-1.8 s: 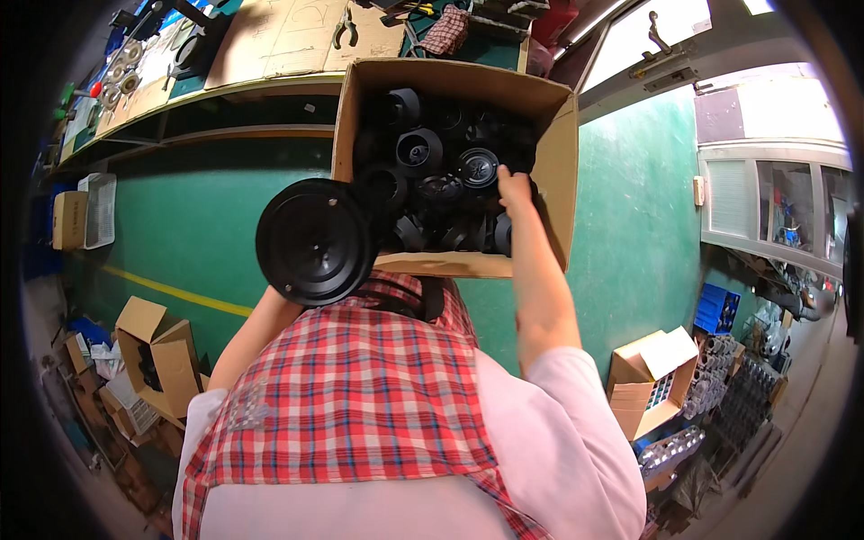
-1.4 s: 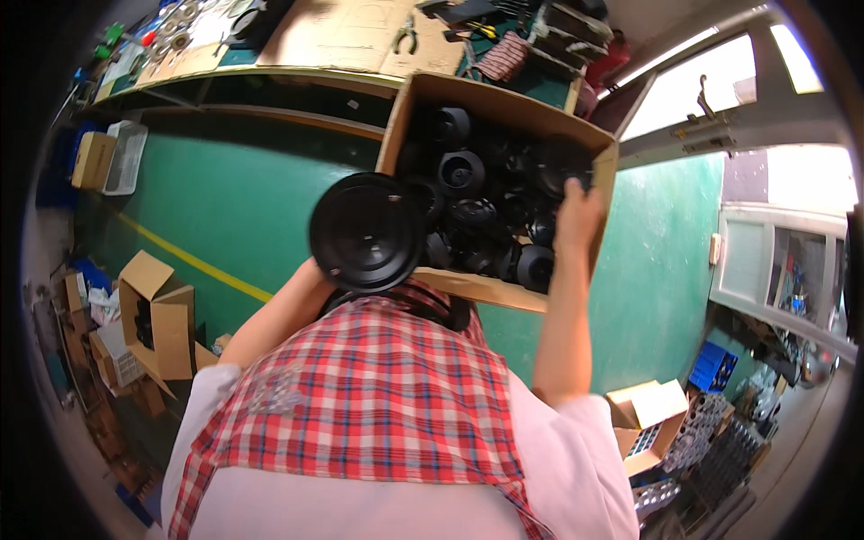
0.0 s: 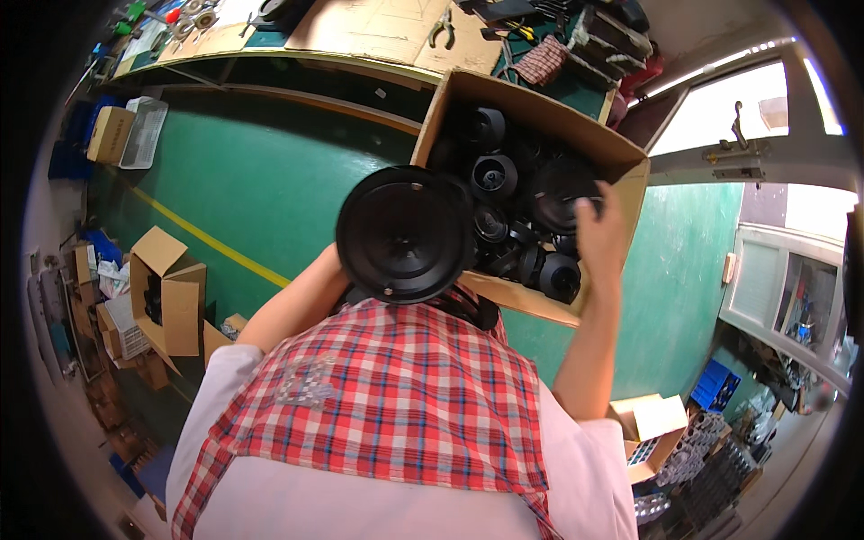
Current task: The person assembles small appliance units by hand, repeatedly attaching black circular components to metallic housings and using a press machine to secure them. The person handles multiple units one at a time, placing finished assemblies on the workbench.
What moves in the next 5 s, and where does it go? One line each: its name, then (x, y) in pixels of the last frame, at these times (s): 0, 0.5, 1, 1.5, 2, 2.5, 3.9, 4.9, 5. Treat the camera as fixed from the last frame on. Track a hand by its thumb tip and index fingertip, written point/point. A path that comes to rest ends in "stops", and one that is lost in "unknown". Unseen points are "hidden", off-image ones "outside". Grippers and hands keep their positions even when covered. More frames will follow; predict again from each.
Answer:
stack of black plastic impellers: (409, 234) (445, 239) (437, 233) (429, 226) (419, 219) (319, 219) outside outside outside
black plastic impeller: (563, 197) (447, 244) hidden hidden hidden hidden hidden hidden hidden
black plastic impeller: (489, 223) (489, 223) (489, 223) (547, 217) (285, 252) (140, 256) hidden outside outside
left hand: (386, 196)/(416, 192) (429, 192)/(455, 188) unknown
right hand: (582, 203)/(597, 184) (479, 241)/(501, 182) (500, 219)/(507, 244) (566, 222)/(571, 226) (426, 217)/(440, 158) (212, 224)/(220, 175) unknown

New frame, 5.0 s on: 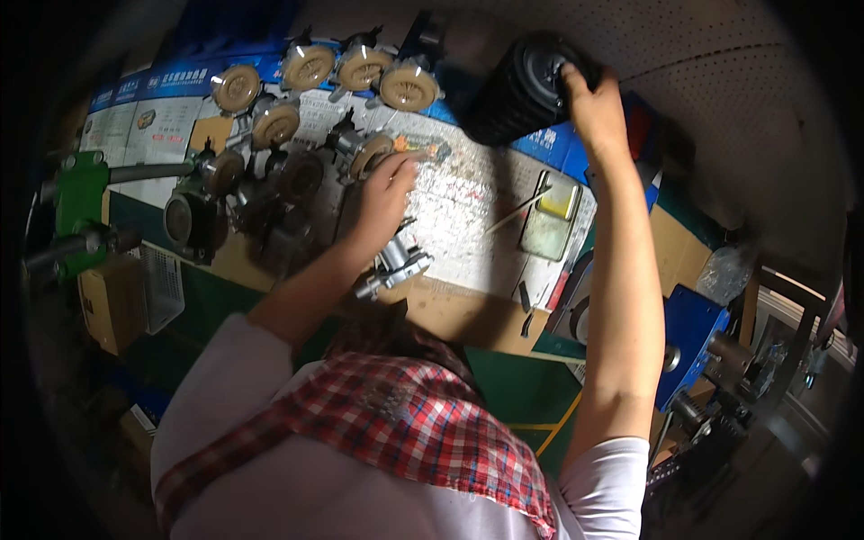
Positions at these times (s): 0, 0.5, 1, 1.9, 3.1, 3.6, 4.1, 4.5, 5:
stack of black plastic impellers: (522, 93) (499, 96) stops
black plastic impeller: (551, 74) (546, 64) (546, 64) (546, 64) (546, 64) (552, 64) (498, 344) (526, 388) (562, 331)
metal motor housing with tan disc: (393, 263) (393, 263) (422, 248) (469, 316) (390, 273) (382, 221) (487, 280) (541, 368) (546, 390)
thin white brush: (518, 209) (519, 202) (566, 205) (576, 263) (547, 216) (547, 234) stops
left hand: (410, 167)/(417, 156) (361, 264)/(374, 263) (413, 236)/(414, 231) (455, 293)/(428, 268) (373, 250)/(388, 247) (384, 220)/(376, 172) (465, 282)/(482, 248) (506, 352)/(527, 322) (536, 376)/(530, 349)
right hand: (565, 63)/(588, 63) (497, 208)/(504, 221) (566, 233)/(582, 208) (582, 292)/(592, 267) (537, 238)/(546, 239) (560, 100)/(556, 69) (557, 359)/(552, 312) (572, 400)/(571, 364) (591, 321)/(571, 319)

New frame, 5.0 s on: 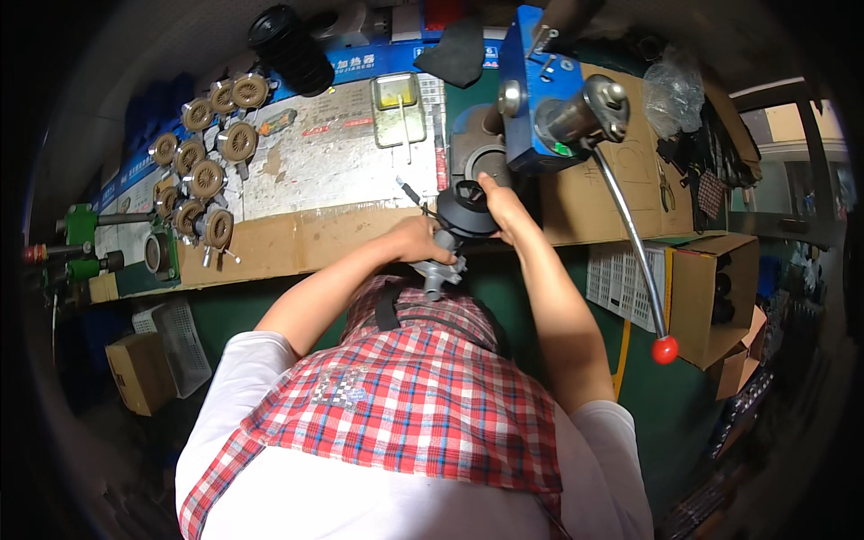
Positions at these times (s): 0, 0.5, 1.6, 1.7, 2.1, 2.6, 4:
black plastic impeller: (468, 209) (491, 165) (500, 154) (503, 154) (505, 151) (500, 156) (497, 142)
metal motor housing with tan disc: (440, 261) (489, 203) (491, 196) (492, 198) (494, 192) (491, 197) (487, 185)
steel press lever with red knob: (635, 246) (635, 246) (625, 243) (628, 235) (584, 204) (577, 201) (633, 246)
left hand: (447, 262)/(437, 241) (502, 188)/(488, 143) (508, 180)/(496, 134) (509, 179)/(499, 133) (512, 177)/(502, 134) (506, 179)/(500, 136) (493, 154)/(475, 147)
right hand: (480, 176)/(472, 193) (517, 146)/(529, 130) (654, 300)/(646, 254) (634, 306)/(639, 274) (578, 257)/(589, 255) (570, 239)/(574, 250) (684, 309)/(643, 264)

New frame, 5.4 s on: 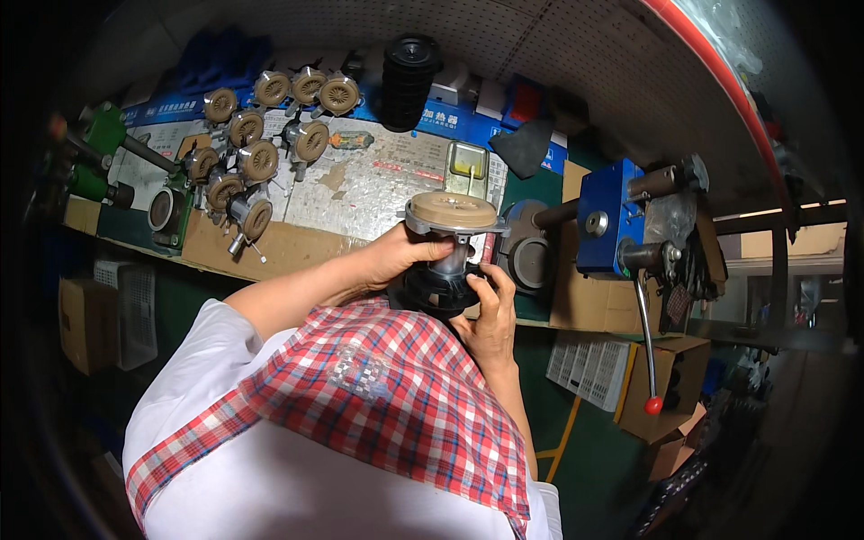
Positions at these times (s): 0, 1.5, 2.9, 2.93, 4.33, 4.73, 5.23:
black plastic impeller: (437, 289) (492, 312) hidden hidden hidden hidden hidden
metal motor housing with tan disc: (452, 231) (497, 263) hidden hidden (588, 288) stops
metal motor housing with tan disc: (251, 220) (251, 220) (337, 221) (343, 227) (376, 213) (376, 210) (293, 202)
thin white brush: (470, 181) (470, 181) (470, 181) (470, 181) (410, 159) (423, 173) (447, 185)
left hand: (450, 247)/(461, 222) (528, 276)/(525, 267) (335, 253)/(335, 238) (340, 261)/(341, 246) (382, 221)/(378, 220) (380, 217)/(375, 219) (297, 201)/(302, 211)
right hand: (456, 303)/(473, 277) (520, 341)/(545, 291) (468, 243)/(473, 243) (466, 234)/(473, 234) (443, 183)/(431, 167) (444, 184)/(437, 188) (466, 145)/(485, 139)

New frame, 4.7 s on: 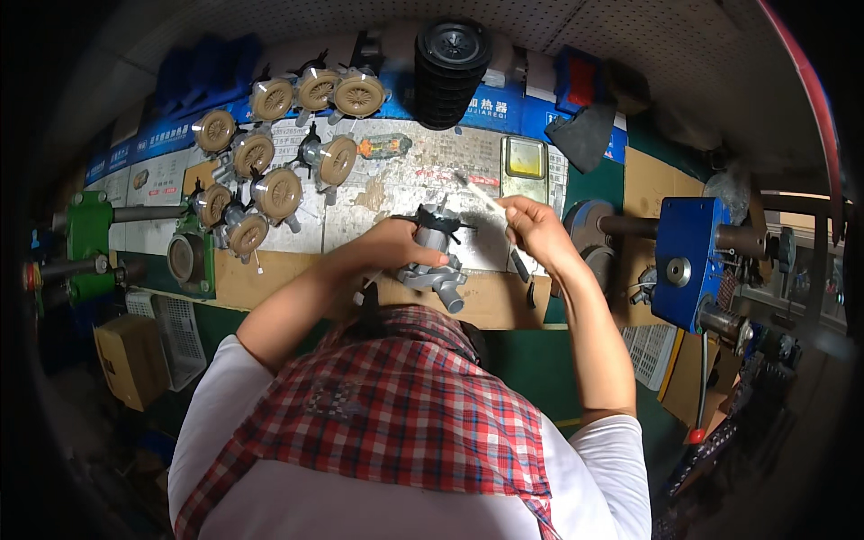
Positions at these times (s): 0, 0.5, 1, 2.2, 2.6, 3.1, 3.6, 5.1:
black plastic impeller: (454, 45) (454, 45) (492, 41) (604, 266) (588, 252) (620, 267) (621, 263) (607, 254)
metal motor housing with tan disc: (435, 252) (334, 248) (361, 214) (599, 311) (593, 296) (614, 311) (612, 313) (601, 301)
thin white brush: (483, 197) (508, 199) (526, 200) stops
steel press lever with red knob: (703, 383) (703, 383) (703, 383) (703, 383) (703, 383) (703, 383) (675, 340) (668, 326)
left hand: (441, 262)/(432, 255) (336, 242)/(342, 244) (360, 235)/(344, 195) (594, 302)/(597, 274) (591, 278)/(604, 239) (618, 290)/(622, 248) (617, 288)/(621, 245) (599, 276)/(604, 237)
right hand: (510, 209)/(499, 210) (525, 148)/(548, 140) (509, 65)/(516, 30) (626, 261)/(621, 248) (605, 250)/(614, 237) (649, 271)/(642, 262) (650, 365)/(649, 360) (648, 353)/(649, 355)

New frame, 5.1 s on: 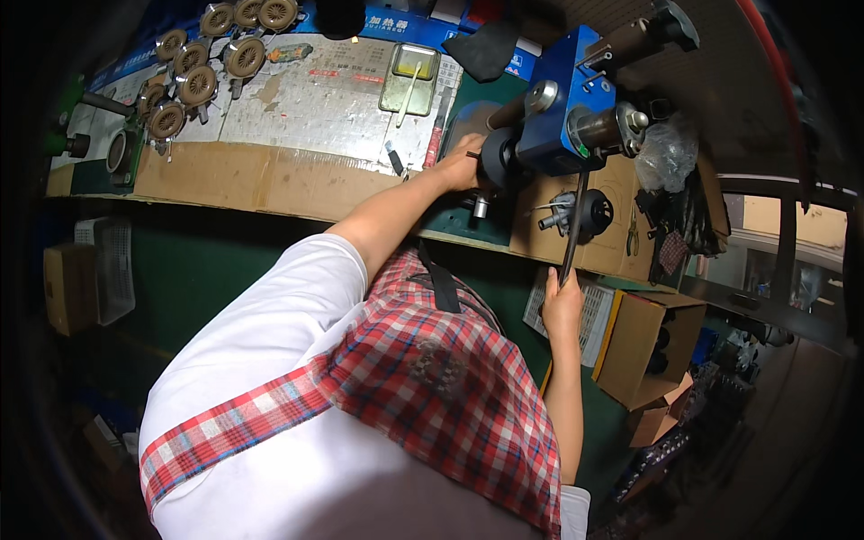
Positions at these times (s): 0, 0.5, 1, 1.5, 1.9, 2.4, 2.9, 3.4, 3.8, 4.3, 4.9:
black plastic impeller: (501, 158) (501, 156) hidden hidden hidden hidden (485, 155) (425, 132) (422, 148) (315, 141) (368, 159)
metal motor housing with tan disc: (482, 193) (481, 192) (453, 190) (440, 187) (436, 189) (449, 188) (470, 184) (383, 163) (410, 95) (314, 74) (380, 84)
steel press lever with red knob: (575, 225) (573, 225) (517, 193) (510, 164) (505, 163) (503, 168) (573, 221) (652, 288) stops
left hand: (492, 183)/(497, 139) (490, 184)/(495, 141) (453, 173)/(465, 151) (459, 170)/(462, 158) (453, 165)/(458, 150) (459, 174)/(469, 159) (485, 187)/(489, 159) (405, 155)/(420, 108) (397, 136)/(422, 93) (312, 56)/(326, 52) (310, 99)/(306, 60)
right hand: (553, 269)/(557, 277) (550, 265)/(554, 273) (517, 239)/(524, 244) (506, 219)/(515, 219) (504, 217)/(512, 212) (505, 211)/(510, 212) (560, 289)/(557, 284) (559, 277)/(523, 272) (505, 167)/(512, 139) (368, 178)/(431, 103) (390, 170)/(395, 129)

